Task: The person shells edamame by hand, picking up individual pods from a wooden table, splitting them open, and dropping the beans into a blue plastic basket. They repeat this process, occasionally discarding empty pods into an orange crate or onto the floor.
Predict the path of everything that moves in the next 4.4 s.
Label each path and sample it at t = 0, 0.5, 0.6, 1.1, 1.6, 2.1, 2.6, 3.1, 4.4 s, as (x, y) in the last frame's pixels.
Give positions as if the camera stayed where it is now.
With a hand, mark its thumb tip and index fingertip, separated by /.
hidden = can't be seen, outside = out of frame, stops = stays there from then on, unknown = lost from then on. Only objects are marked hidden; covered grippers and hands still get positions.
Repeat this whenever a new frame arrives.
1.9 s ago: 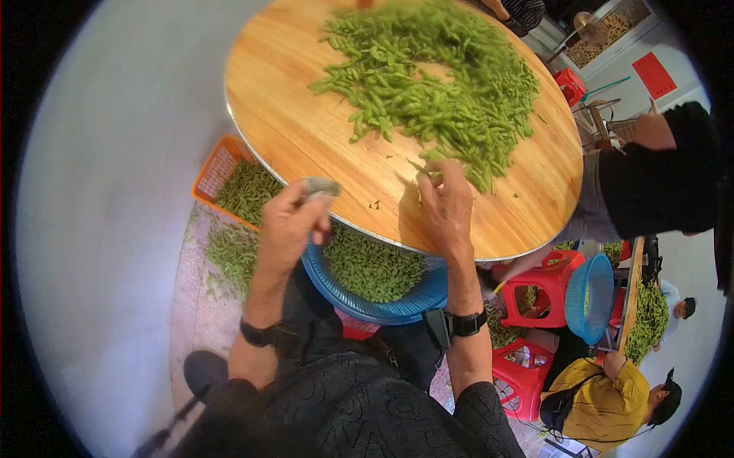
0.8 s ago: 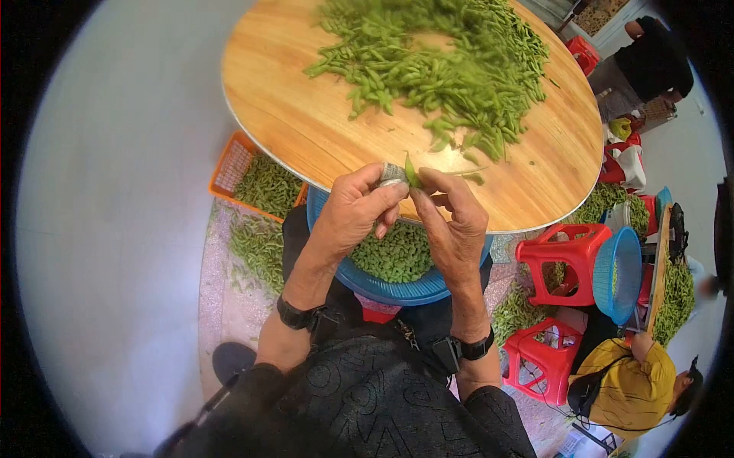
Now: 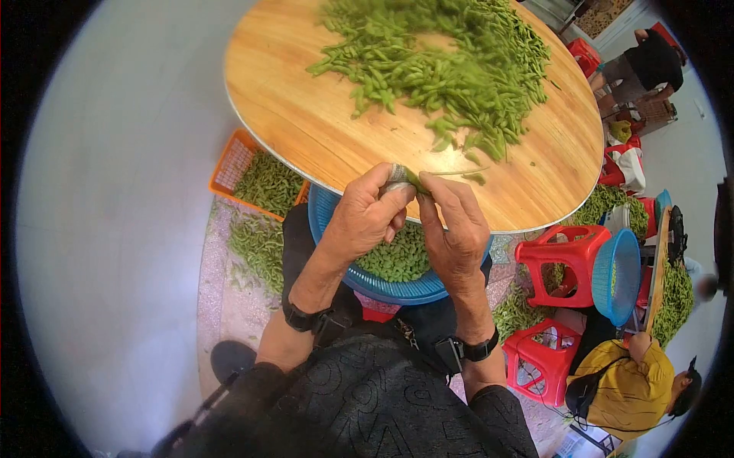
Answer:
green edamame pod: (414, 180) (416, 179) (415, 180) (414, 200) (417, 204) (418, 187) (418, 189) (414, 194) hidden
left hand: (411, 189)/(412, 194) (408, 190)/(408, 195) (409, 192)/(408, 197) (404, 211)/(398, 215) (407, 210)/(405, 217) (410, 198)/(406, 205) (408, 205)/(404, 209) (405, 203)/(403, 209) (240, 176)/(244, 179)
right hand: (425, 196)/(427, 175) (423, 194)/(419, 178) (422, 195)/(419, 179) (422, 213)/(422, 208) (428, 205)/(420, 216) (425, 193)/(412, 189) (419, 191)/(407, 191) (422, 196)/(412, 201) (456, 191)/(454, 185)

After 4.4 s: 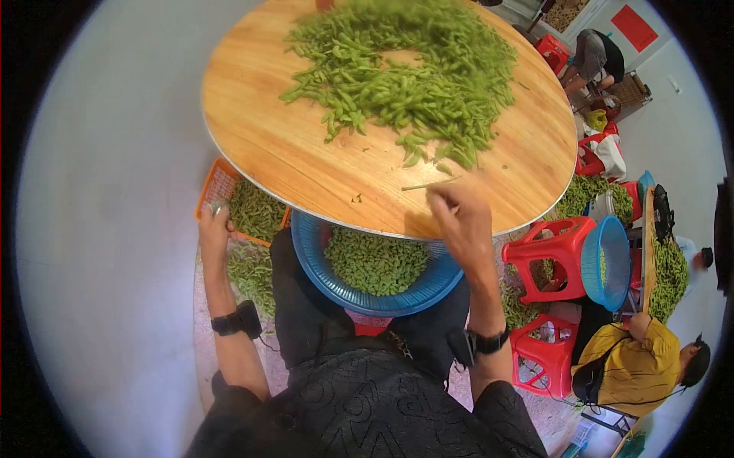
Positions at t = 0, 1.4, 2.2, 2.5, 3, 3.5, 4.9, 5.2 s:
green edamame pod: hidden (383, 187) (386, 194) (390, 198) (391, 209) (403, 211) hidden hidden
left hand: (224, 206)/(228, 209) (378, 203)/(380, 207) (381, 209)/(382, 212) (383, 214)/(384, 217) (389, 223)/(391, 223) (398, 226)/(397, 227) (258, 219)/(259, 223) (255, 226)/(257, 231)
right hand: (428, 203)/(426, 197) (395, 206)/(393, 190) (396, 212)/(395, 196) (399, 215)/(391, 201) (404, 223)/(406, 208) (409, 220)/(400, 210) (450, 209)/(449, 200) (454, 188)/(454, 181)

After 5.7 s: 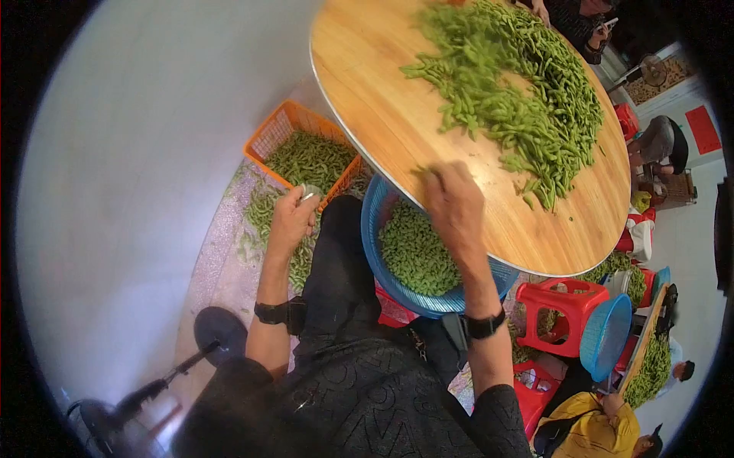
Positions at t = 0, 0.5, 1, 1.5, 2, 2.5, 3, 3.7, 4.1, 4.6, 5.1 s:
green edamame pod: hidden hidden hidden (510, 158) (496, 181) (495, 186) (495, 188) stops
long thin green stem: (422, 171) (422, 154) stops
left hand: (317, 197)/(319, 199) (310, 201)/(310, 199) (327, 202)/(327, 205) (402, 185)/(407, 180) (489, 187)/(486, 194) (488, 192)/(485, 197) stops
right hand: (432, 178)/(433, 173) (458, 148)/(460, 138) (506, 146)/(516, 144) (514, 162)/(516, 157) (498, 193)/(499, 186) (494, 200)/(502, 190) (493, 202)/(501, 192) (491, 206)/(498, 196) stops

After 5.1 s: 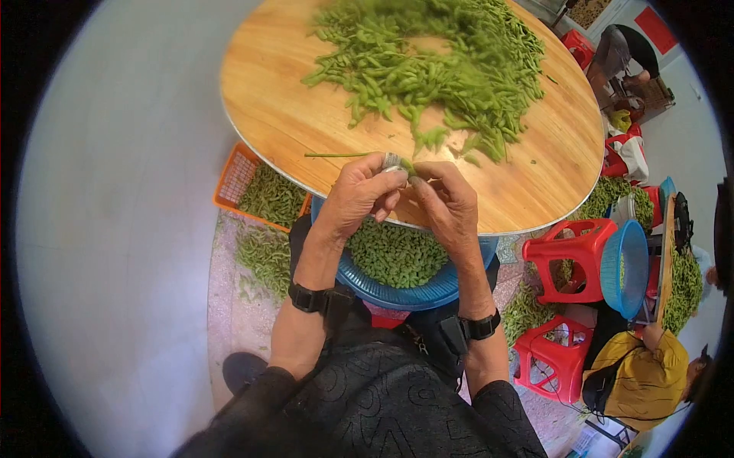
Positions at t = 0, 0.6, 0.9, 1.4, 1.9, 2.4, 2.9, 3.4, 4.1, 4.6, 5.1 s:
right hand: (417, 184)/(417, 170) (415, 185)/(414, 171) (419, 186)/(417, 171) (424, 182)/(415, 171) (427, 177)/(417, 170) (417, 184)/(419, 170) (421, 181)/(416, 174) (424, 178)/(418, 178) (422, 181)/(420, 171) (432, 176)/(422, 172) (424, 176)/(421, 161)

